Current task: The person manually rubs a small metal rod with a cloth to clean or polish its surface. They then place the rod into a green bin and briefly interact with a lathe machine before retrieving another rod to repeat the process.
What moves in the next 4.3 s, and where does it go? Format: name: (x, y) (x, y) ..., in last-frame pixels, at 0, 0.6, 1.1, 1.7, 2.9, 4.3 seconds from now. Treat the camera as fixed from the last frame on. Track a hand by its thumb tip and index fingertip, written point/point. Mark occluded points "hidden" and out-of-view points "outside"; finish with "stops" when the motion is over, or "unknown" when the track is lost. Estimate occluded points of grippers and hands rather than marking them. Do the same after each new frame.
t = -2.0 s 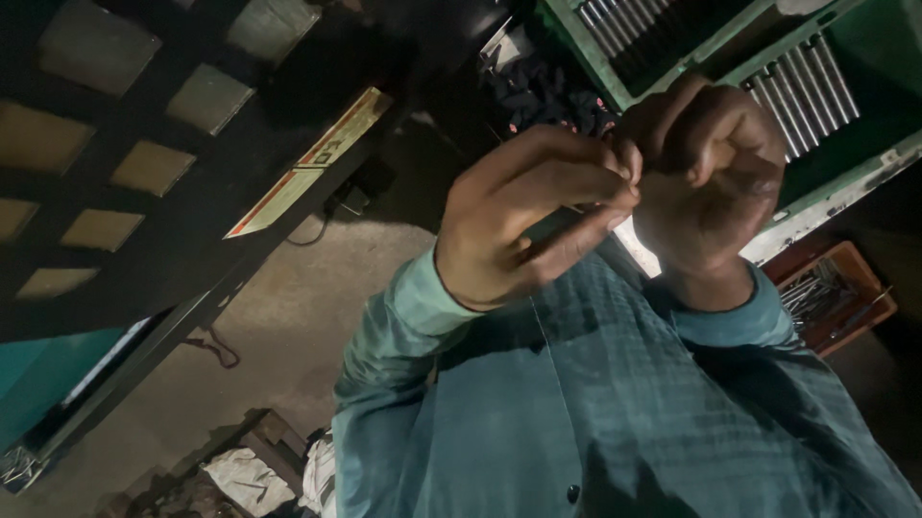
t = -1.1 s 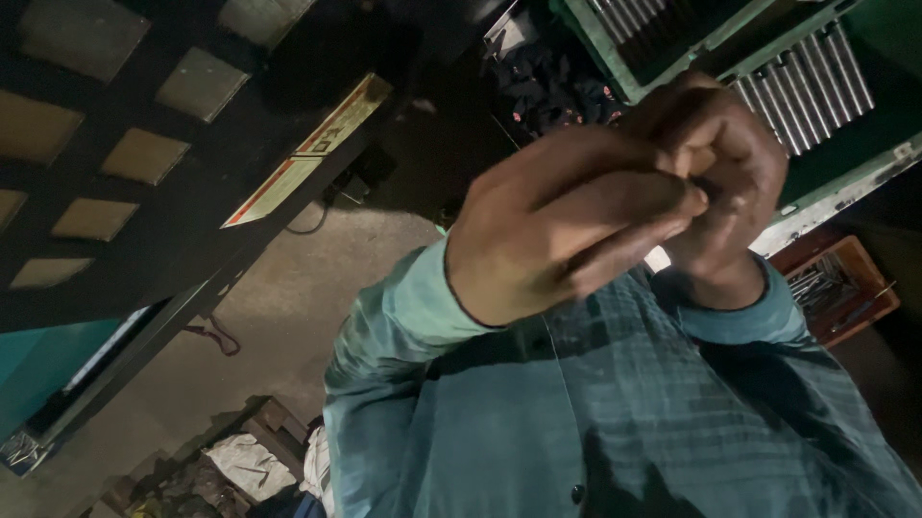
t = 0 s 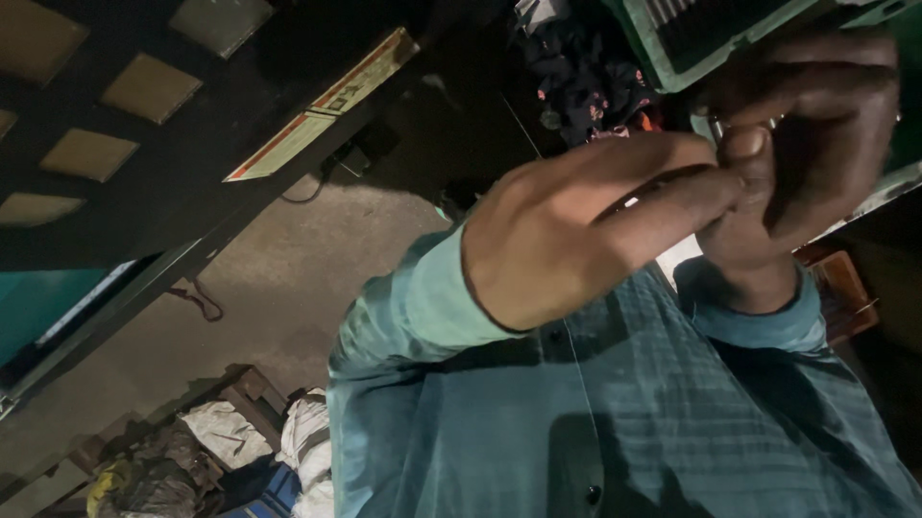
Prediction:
left hand: (677, 215)/(724, 183) (668, 208)/(704, 165) (658, 194)/(682, 162) (665, 190)/(660, 161) (648, 171)/(642, 138) (675, 209)/(698, 148)
right hand: (745, 131)/(748, 90) (709, 119)/(750, 97) (707, 118)/(743, 95) (709, 111)/(735, 91) (720, 117)/(713, 79) (693, 128)/(716, 101)

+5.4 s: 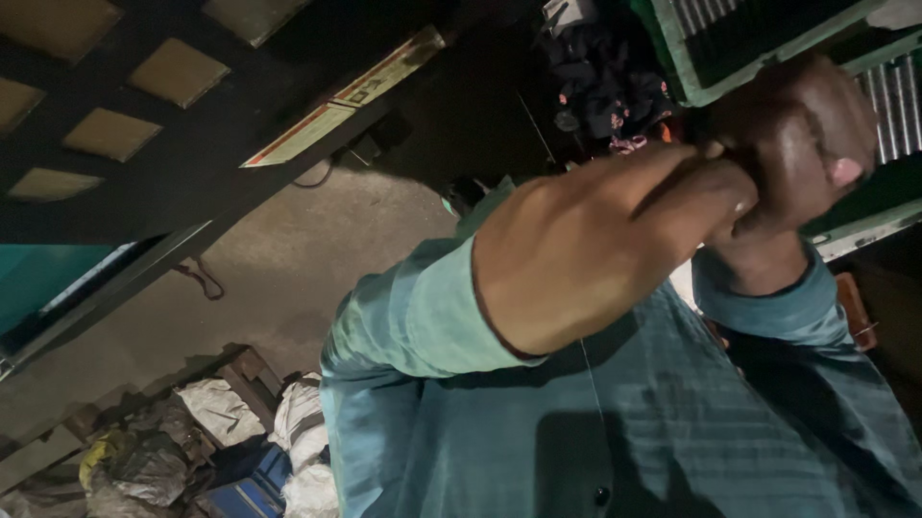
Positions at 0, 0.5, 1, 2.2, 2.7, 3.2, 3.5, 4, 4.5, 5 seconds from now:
left hand: (695, 215)/(724, 184) (703, 220)/(720, 195) (699, 229)/(724, 204) (698, 213)/(714, 191) (685, 221)/(721, 195) (687, 215)/(712, 200) (697, 218)/(725, 197) (702, 220)/(700, 193) (684, 238)/(710, 197) (664, 225)/(691, 191)
right hand: (686, 141)/(723, 119) (687, 137)/(711, 114) (694, 132)/(713, 123) (677, 142)/(710, 115) (674, 153)/(709, 127) (668, 144)/(702, 130) (692, 162)/(711, 133) (743, 182)/(705, 135) (682, 182)/(698, 129) (650, 154)/(690, 133)

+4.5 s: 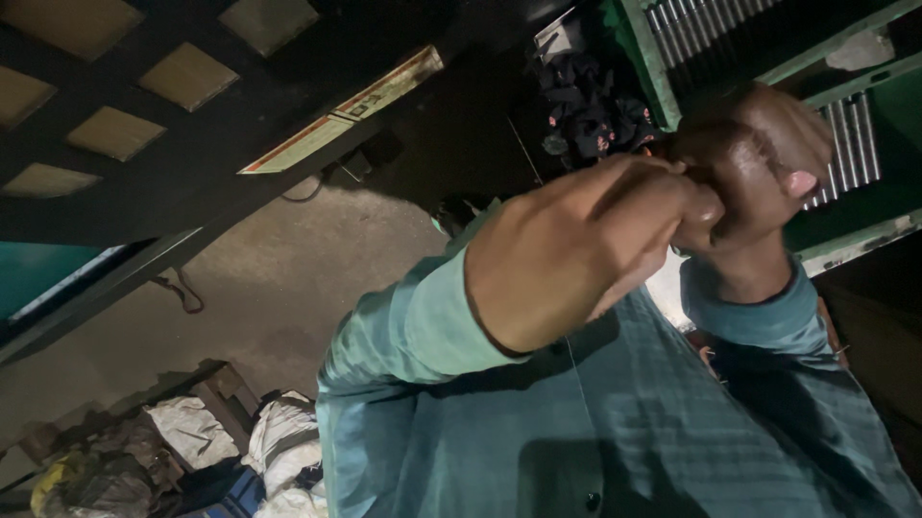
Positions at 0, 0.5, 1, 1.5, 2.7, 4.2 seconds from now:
left hand: (671, 239)/(694, 199) (653, 225)/(678, 192) (654, 244)/(671, 194) (648, 232)/(671, 196) (669, 225)/(665, 199) (672, 241)/(683, 191)
right hand: (669, 189)/(681, 144) (638, 165)/(674, 148) (642, 170)/(670, 147) (665, 192)/(671, 145) (707, 201)/(671, 156) (667, 166)/(679, 135)

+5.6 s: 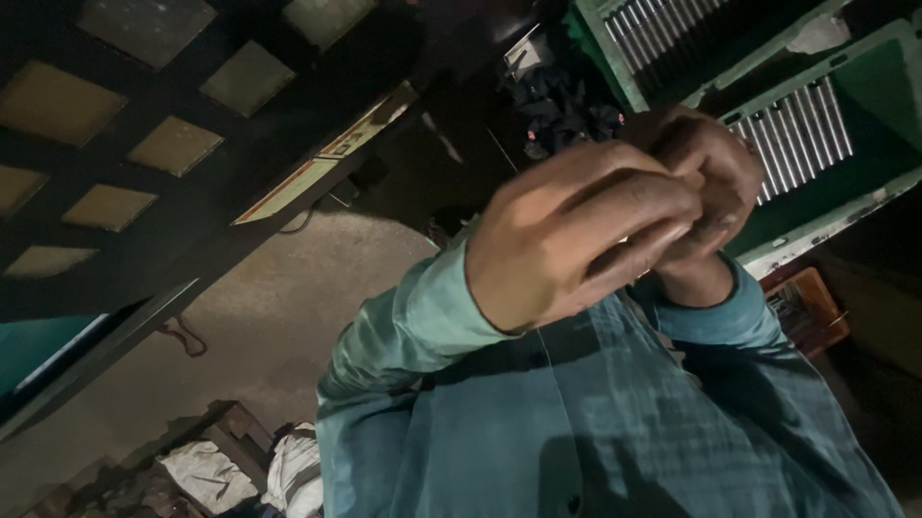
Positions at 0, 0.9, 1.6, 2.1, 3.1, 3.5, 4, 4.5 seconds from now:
left hand: (683, 224)/(702, 193) (605, 212)/(629, 201) (608, 196)/(617, 176) (554, 127)/(598, 155) (602, 207)/(618, 180) (600, 209)/(610, 186) (605, 202)/(606, 192) (610, 214)/(613, 198)
right hand: (709, 227)/(654, 188) (617, 191)/(604, 160) (611, 181)/(594, 181) (610, 190)/(592, 166) (609, 183)/(580, 158) (620, 185)/(591, 174) (610, 180)/(585, 164) (616, 174)/(586, 131)

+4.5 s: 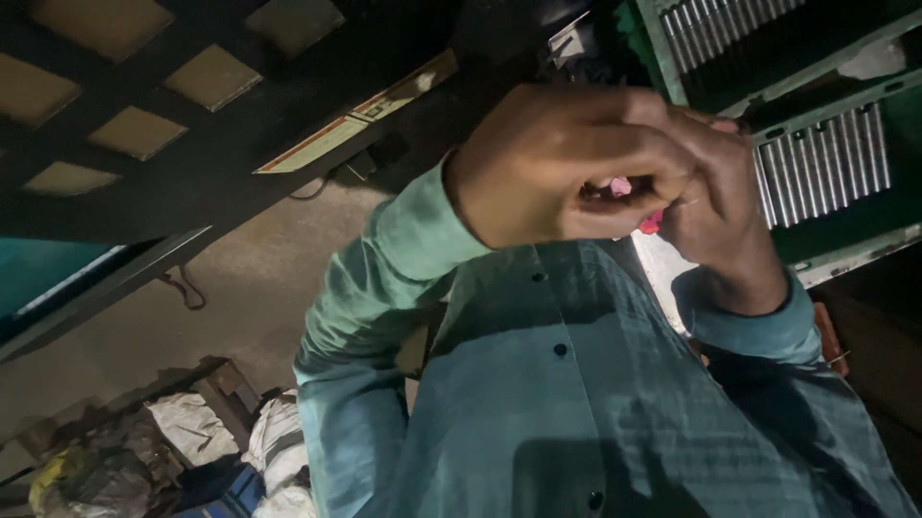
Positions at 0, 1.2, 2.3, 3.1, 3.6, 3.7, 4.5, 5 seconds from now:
left hand: (656, 201)/(667, 181) (637, 191)/(674, 172) (635, 195)/(645, 185) (669, 223)/(671, 191) (674, 224)/(665, 190) (678, 226)/(668, 192) (674, 223)/(679, 191) (671, 232)/(675, 199)
right hand: (663, 164)/(639, 116) (627, 158)/(621, 153) (623, 164)/(619, 146) (691, 155)/(674, 141) (704, 149)/(685, 130) (705, 150)/(687, 132) (696, 181)/(691, 130) (694, 179)/(686, 137)

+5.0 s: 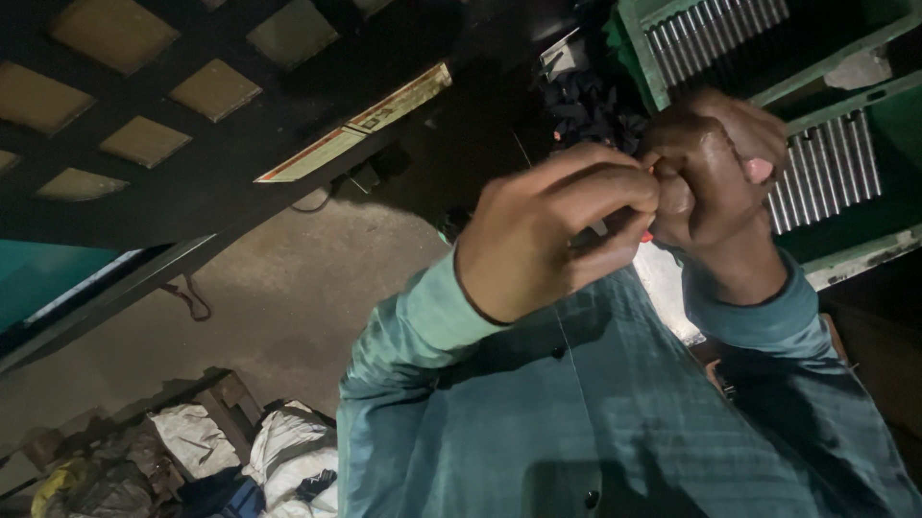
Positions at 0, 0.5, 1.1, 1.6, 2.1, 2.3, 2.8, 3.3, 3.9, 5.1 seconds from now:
left hand: (645, 228)/(644, 194) (643, 236)/(649, 190) (643, 204)/(626, 179) (603, 203)/(602, 196) (697, 221)/(709, 190) (708, 216)/(725, 181) (747, 220)/(770, 190) (729, 219)/(767, 177) (703, 220)/(751, 177) (676, 231)/(699, 210)
right hand: (663, 176)/(659, 139) (647, 157)/(647, 128) (686, 164)/(657, 149) (752, 162)/(697, 151) (752, 148)/(718, 128) (758, 164)/(717, 133) (788, 225)/(724, 179) (723, 166)/(719, 158) (691, 164)/(711, 142) (655, 195)/(681, 162)

